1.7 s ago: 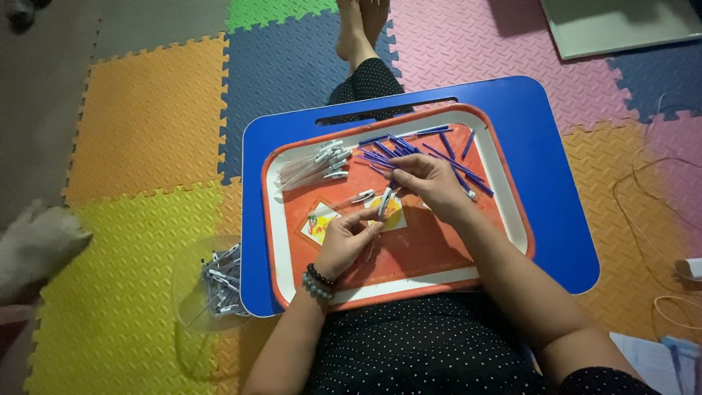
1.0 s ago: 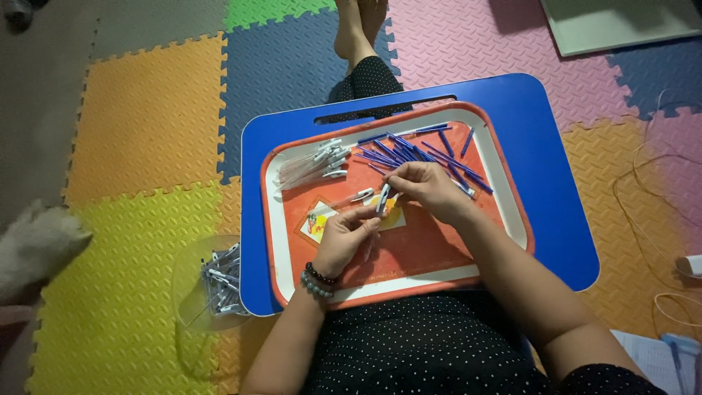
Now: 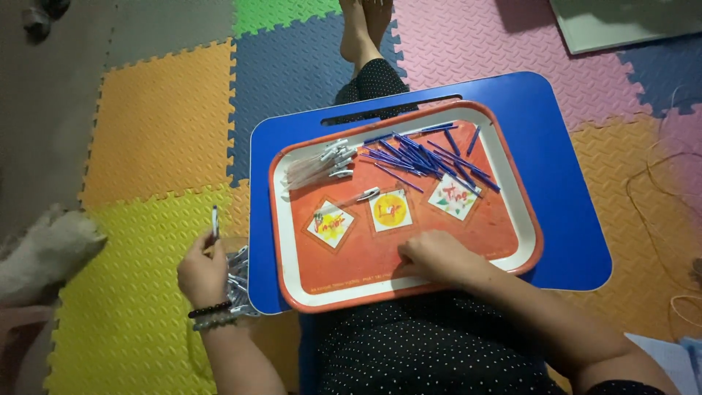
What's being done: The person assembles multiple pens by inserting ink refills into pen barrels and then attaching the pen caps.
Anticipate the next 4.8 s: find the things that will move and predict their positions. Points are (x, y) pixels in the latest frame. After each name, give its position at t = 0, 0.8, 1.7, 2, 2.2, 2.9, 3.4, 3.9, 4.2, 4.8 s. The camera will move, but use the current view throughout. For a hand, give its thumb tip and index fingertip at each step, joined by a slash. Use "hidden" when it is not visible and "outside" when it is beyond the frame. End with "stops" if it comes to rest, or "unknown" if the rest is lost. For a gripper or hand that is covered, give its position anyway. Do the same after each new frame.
clear pen barrel with white clip: (351, 202) (345, 195) (385, 228) (387, 230) (385, 231) (373, 223) (368, 223) (380, 250) (376, 229) (376, 225)
thin blue ink refill: (398, 178) (398, 178) hidden hidden hidden (393, 178) (395, 179) (402, 198) hidden hidden
short blue pen tube: (452, 143) (452, 143) (452, 143) (452, 143) (452, 143) (452, 143) (452, 143) (452, 143) (445, 145) (433, 150)
left hand: (220, 245)/(214, 238) (345, 196)/(350, 184) (384, 228)/(378, 193) (387, 233)/(384, 198) (385, 232)/(385, 198) (373, 220)/(361, 178) (367, 221)/(358, 181) (383, 245)/(391, 210) (377, 233)/(374, 188) (375, 224)/(368, 185)
right hand: (401, 276)/(416, 265) (391, 224)/(390, 224) (399, 179)/(398, 167) (387, 193)/(390, 183) (388, 194)/(390, 184) (414, 191)/(418, 185) (415, 171)/(409, 171) (413, 175)/(408, 174) (441, 151)/(437, 137) (428, 158)/(427, 145)

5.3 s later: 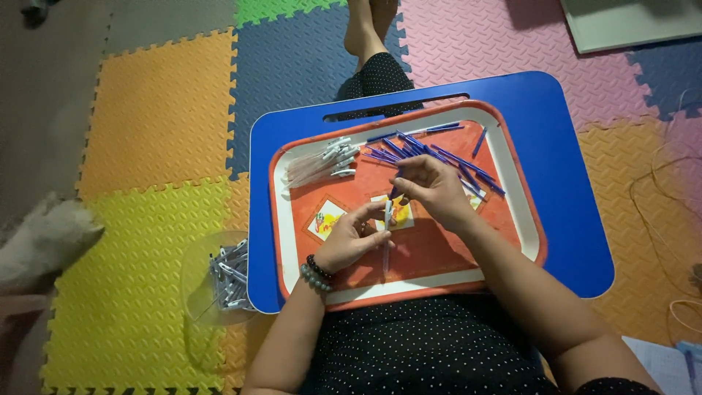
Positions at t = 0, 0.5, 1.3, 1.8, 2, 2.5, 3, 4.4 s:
clear pen barrel with white clip: (387, 235) (385, 236) (377, 230) (377, 231) (378, 232) (377, 234) (230, 217) hidden
left hand: (387, 236)/(389, 204) (386, 232)/(392, 214) (378, 223)/(384, 210) (377, 222)/(383, 211) (379, 225)/(384, 212) (379, 226)/(385, 213) (236, 230)/(227, 216) (392, 221)/(391, 190)
right hand: (398, 181)/(400, 160) (401, 179)/(403, 174) (397, 184)/(398, 189) (396, 188)/(397, 195) (395, 188)/(399, 196) (396, 192)/(396, 198) (405, 191)/(407, 186) (395, 194)/(399, 183)

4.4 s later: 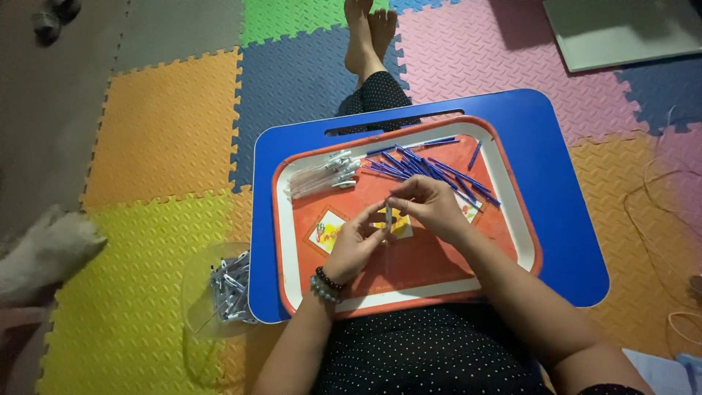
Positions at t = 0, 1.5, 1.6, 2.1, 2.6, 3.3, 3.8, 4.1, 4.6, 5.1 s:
thin blue ink refill: hidden hidden (443, 178) (407, 196) (392, 209) (387, 249) hidden hidden hidden hidden
short blue pen tube: hidden hidden hidden hidden hidden (440, 172) (389, 182) (394, 189) (393, 192) hidden
left hand: (388, 230)/(387, 199) (383, 229)/(374, 189) (384, 229)/(374, 189) (394, 242)/(397, 203) (389, 239)/(388, 199) (385, 236)/(380, 195) (383, 236)/(380, 198) (385, 238)/(387, 208) (385, 236)/(387, 207) (383, 232)/(387, 213)
right hand: (391, 203)/(395, 193) (448, 175)/(454, 174) (440, 165)/(443, 160) (418, 175)/(433, 135) (417, 177)/(413, 165) (445, 192)/(438, 180) (395, 198)/(387, 159) (395, 185)/(395, 163) (396, 186)/(392, 167) (394, 190)/(391, 183)

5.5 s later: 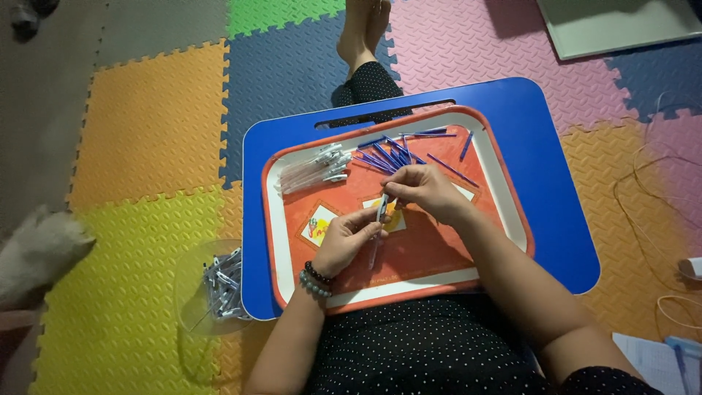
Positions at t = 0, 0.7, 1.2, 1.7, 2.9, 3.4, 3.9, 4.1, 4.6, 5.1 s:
clear pen barrel with white clip: (378, 230) (377, 223) (377, 221) (257, 201) hidden hidden hidden hidden hidden hidden
clear pen barrel with white clip: hidden hidden hidden hidden (324, 177) (377, 214) (373, 212) (358, 209) (366, 213) (383, 233)
thin blue ink refill: (453, 170) (453, 170) (453, 170) (453, 170) (453, 170) (453, 170) (453, 170) (450, 170) (445, 169) (415, 159)
left hand: (379, 224)/(383, 206) (375, 220)/(381, 214) (375, 219)/(381, 214) (261, 211)/(258, 199) (329, 194)/(334, 177) (377, 213)/(380, 198) (374, 217)/(373, 194) (366, 210)/(360, 189) (367, 210)/(364, 189) (383, 233)/(386, 208)
right hand: (388, 187)/(385, 184) (393, 177)/(395, 181) (393, 176)/(389, 177) (392, 191)/(395, 187) (397, 172)/(396, 158) (392, 176)/(392, 166) (396, 171)/(394, 169) (430, 152)/(434, 147) (441, 172)/(444, 167) (420, 150)/(438, 119)

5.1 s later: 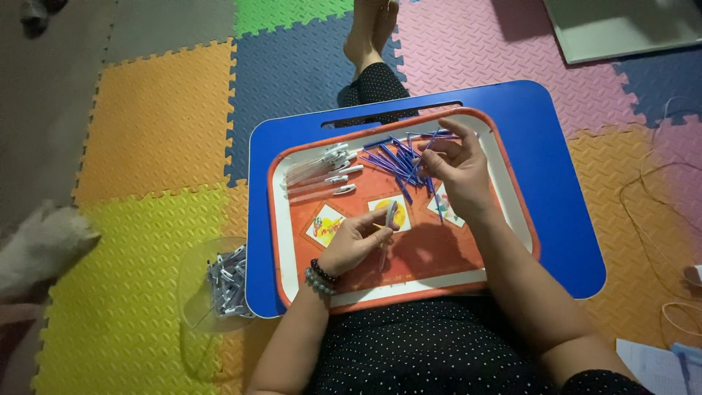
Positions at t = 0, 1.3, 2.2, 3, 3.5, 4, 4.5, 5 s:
clear pen barrel with white clip: (387, 233) (379, 220) (387, 232) (383, 226) (383, 231) (382, 232) (214, 210) hidden
left hand: (388, 233)/(391, 208) (381, 220)/(380, 199) (387, 231)/(390, 208) (384, 224)/(387, 205) (383, 226)/(387, 210) (383, 228)/(386, 210) (220, 214)/(206, 196) (203, 250)/(190, 240)
right hand: (427, 151)/(445, 120) (402, 192)/(397, 168) (397, 183)/(401, 170) (393, 186)/(395, 187) (393, 189)/(399, 192) (391, 193)/(394, 194) (389, 255)/(387, 253) (310, 290)/(302, 287)

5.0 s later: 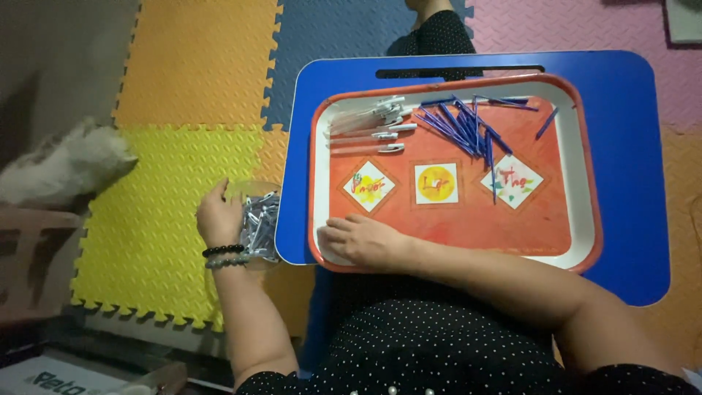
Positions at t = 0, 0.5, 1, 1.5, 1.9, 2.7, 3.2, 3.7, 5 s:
clear pen barrel with white clip: (370, 149) (370, 149) (375, 151) (425, 169) (432, 174) (427, 173) (438, 187) (437, 190) (429, 184)
thin blue ink refill: hidden hidden hidden hidden hidden (482, 127) (493, 102) (466, 123) hidden
short blue pen tube: (546, 123) (546, 123) (546, 123) (546, 123) (546, 123) (546, 123) (546, 123) (546, 123) (471, 132)
left hand: (239, 194)/(228, 181) (354, 155)/(357, 148) (388, 155)/(389, 146) (423, 184)/(423, 166) (430, 188)/(432, 172) (422, 181)/(427, 160) (431, 197)/(443, 173) (431, 199)/(442, 173) (426, 191)/(430, 161)
right hand: (343, 250)/(334, 246) (371, 255)/(377, 249) (428, 221)/(419, 219) (454, 117)/(458, 109) (444, 137)/(447, 128) (480, 131)/(489, 132) (496, 107)/(495, 100) (469, 127)/(469, 119) (462, 143)/(455, 136)

